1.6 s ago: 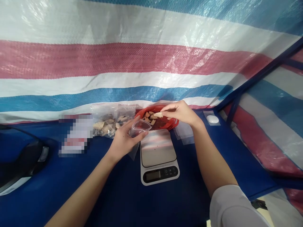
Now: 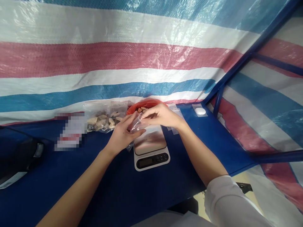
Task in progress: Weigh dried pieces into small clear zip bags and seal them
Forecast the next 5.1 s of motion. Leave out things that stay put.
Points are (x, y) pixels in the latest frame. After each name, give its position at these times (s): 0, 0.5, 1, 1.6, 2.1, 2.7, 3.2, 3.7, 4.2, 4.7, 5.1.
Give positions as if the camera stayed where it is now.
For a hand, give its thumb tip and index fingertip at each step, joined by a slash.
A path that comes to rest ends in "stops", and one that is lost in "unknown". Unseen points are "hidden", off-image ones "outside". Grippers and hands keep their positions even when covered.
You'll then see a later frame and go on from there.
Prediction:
small clear zip bag: (135, 129) (152, 129) (153, 131) (151, 127) (151, 127) (151, 127) (151, 127) (152, 130) (154, 133) (150, 133) (148, 133)
bunch of tan dried slices: hidden (148, 130) (148, 131) (147, 129) (147, 129) (147, 129) (147, 129) (148, 130) (149, 133) (145, 136) (147, 139)
left hand: (146, 130)/(140, 112) (144, 138)/(144, 124) (144, 138)/(146, 127) (128, 143)/(128, 133) (129, 146)/(127, 133) (129, 146)/(129, 134) (129, 146)/(128, 134) (136, 139)/(137, 128) (145, 139)/(146, 128) (147, 124)/(148, 118) (155, 120)/(155, 118)
right hand: (141, 122)/(139, 124) (166, 126)/(165, 125) (167, 130)/(166, 128) (173, 134)/(170, 126) (171, 136)/(168, 125) unknown

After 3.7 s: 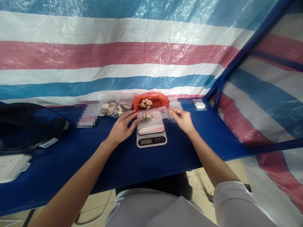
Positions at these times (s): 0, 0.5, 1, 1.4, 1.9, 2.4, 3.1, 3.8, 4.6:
small clear zip bag: (152, 116) (154, 118) (150, 117) (148, 116) (150, 116) (152, 117) (150, 119) (149, 120) (150, 122)
bunch of tan dried slices: (149, 116) (149, 118) (145, 119) (147, 121) (150, 123) (154, 125) (152, 126) (151, 127) (152, 129)
left hand: (138, 121)/(139, 114) (145, 121)/(147, 114) (147, 108)/(149, 105) (154, 105)/(155, 105) (147, 101)/(145, 104) (146, 101)/(147, 105) (143, 105)/(142, 107) (140, 107)/(140, 108) (144, 109)/(143, 111)
right hand: (168, 111)/(167, 108) (163, 114)/(164, 111) (158, 110)/(156, 105) (155, 106)/(153, 103) (160, 100)/(159, 99) (158, 102)/(157, 102) (157, 105)/(157, 107) (156, 106)/(156, 109) (154, 108)/(154, 110)

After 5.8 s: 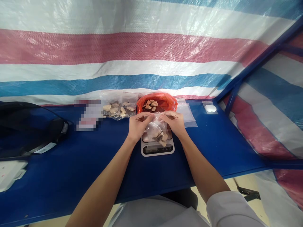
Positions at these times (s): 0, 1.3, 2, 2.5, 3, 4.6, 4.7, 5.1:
small clear zip bag: (158, 130) (157, 130) (157, 128) (157, 128) (152, 121) (111, 101) stops
bunch of tan dried slices: (161, 137) (158, 137) (160, 136) (160, 136) (155, 130) hidden hidden hidden
left hand: (154, 115)/(154, 116) (157, 117)/(154, 116) (152, 114)/(151, 116) (151, 113)/(152, 116) (142, 105)/(144, 110) unknown
right hand: (160, 115)/(160, 118) (161, 115)/(160, 117) (162, 112)/(162, 115) (162, 112)/(161, 115) (155, 117)/(154, 111) (118, 114)/(117, 107) (119, 114)/(118, 106) (123, 114)/(121, 110)

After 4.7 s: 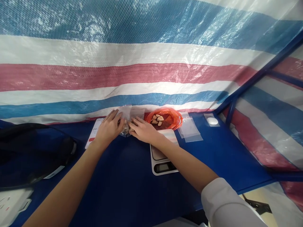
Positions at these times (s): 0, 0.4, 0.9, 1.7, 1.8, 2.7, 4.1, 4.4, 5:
small clear zip bag: hidden hidden (193, 128) (193, 128) (193, 128) (190, 130) (177, 143) (175, 138) (168, 140)
right hand: (129, 131)/(127, 123) (134, 131)/(131, 127) (173, 136)/(168, 133) (186, 140)/(183, 131) (186, 140)/(183, 131) (187, 137)/(184, 135) (183, 133)/(176, 132) (184, 129)/(177, 128) (167, 124)/(163, 119)

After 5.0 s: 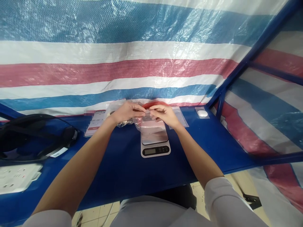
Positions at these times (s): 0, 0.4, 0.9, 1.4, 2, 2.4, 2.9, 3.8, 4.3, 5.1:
small clear zip bag: (148, 124) (151, 126) (137, 127) (141, 126) (143, 125) (148, 124) (147, 122) (146, 120) (143, 119) (137, 118)
left hand: (147, 115)/(147, 114) (143, 115)/(142, 112) (143, 116)/(143, 111) (142, 114)/(141, 116) (146, 113)/(145, 118) (146, 115)/(144, 115) (159, 126)/(144, 104) (154, 123)/(149, 109) (151, 118)/(147, 109) (145, 114)/(141, 107)
right hand: (150, 112)/(149, 109) (152, 109)/(152, 106) (149, 115)/(147, 112) (147, 116)/(146, 117) (149, 115)/(147, 114) (154, 113)/(155, 117) (150, 114)/(150, 117) (149, 116)/(149, 119) (149, 111)/(148, 111) (152, 111)/(149, 110)

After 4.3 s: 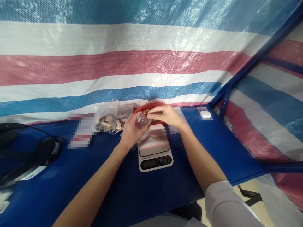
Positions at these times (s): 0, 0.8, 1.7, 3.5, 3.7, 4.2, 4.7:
small clear zip bag: (141, 126) (134, 124) (134, 124) (139, 130) (137, 129) (132, 125) (134, 126)
bunch of tan dried slices: hidden (148, 115) (148, 116) (143, 124) hidden hidden hidden
left hand: (150, 123)/(145, 113) (143, 119)/(137, 111) (144, 119)/(138, 111) (152, 128)/(148, 114) (150, 126)/(146, 113) (142, 121)/(138, 111) (144, 122)/(141, 113)
right hand: (148, 117)/(146, 116) (150, 114)/(147, 112) (150, 114)/(149, 115) (148, 122)/(150, 127) (145, 121)/(142, 123) (152, 116)/(150, 120) (149, 117)/(149, 118)

